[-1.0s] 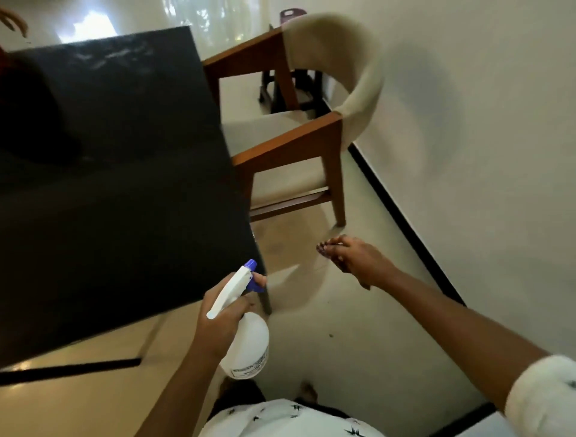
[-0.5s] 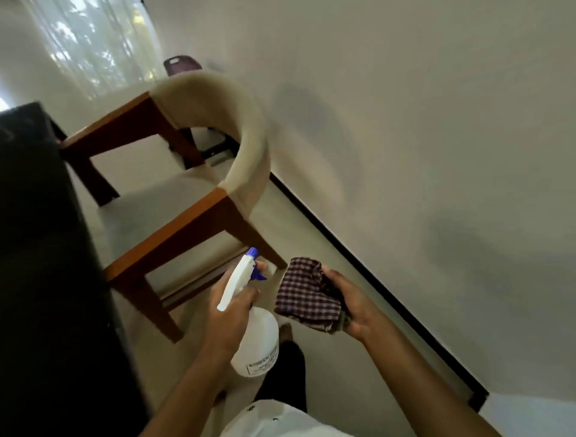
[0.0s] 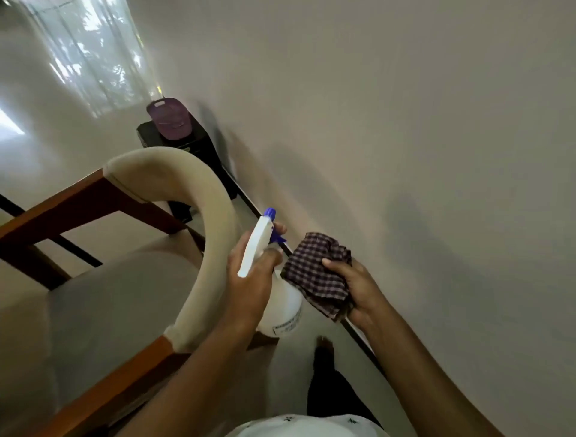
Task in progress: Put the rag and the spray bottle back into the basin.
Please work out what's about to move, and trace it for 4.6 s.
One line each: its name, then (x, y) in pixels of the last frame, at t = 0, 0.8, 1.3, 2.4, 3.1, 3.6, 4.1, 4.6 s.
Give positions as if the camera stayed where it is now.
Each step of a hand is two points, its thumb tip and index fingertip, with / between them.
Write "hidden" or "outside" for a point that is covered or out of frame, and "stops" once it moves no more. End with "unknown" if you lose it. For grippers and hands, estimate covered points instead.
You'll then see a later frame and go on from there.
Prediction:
white spray bottle with blue nozzle: (273, 287) (160, 92) (44, 106) (44, 59) (142, 67) (160, 90) (163, 100) (163, 110)
dark checkered rag: (317, 273) (193, 93) (83, 109) (78, 67) (144, 78) (156, 91) (177, 124) (175, 126)
left hand: (278, 246)/(273, 228) (140, 65)/(128, 55) (20, 91)/(2, 78) (51, 53)/(50, 46) (149, 62)/(154, 62) (167, 87)/(173, 88) (166, 99)/(174, 101) (162, 112)/(173, 106)
right hand: (319, 265)/(318, 252) (189, 70)/(185, 78) (68, 93)/(69, 97) (81, 60)/(77, 61) (154, 70)/(154, 75) (166, 85)/(167, 91) (161, 120)/(177, 120) (162, 122)/(182, 125)

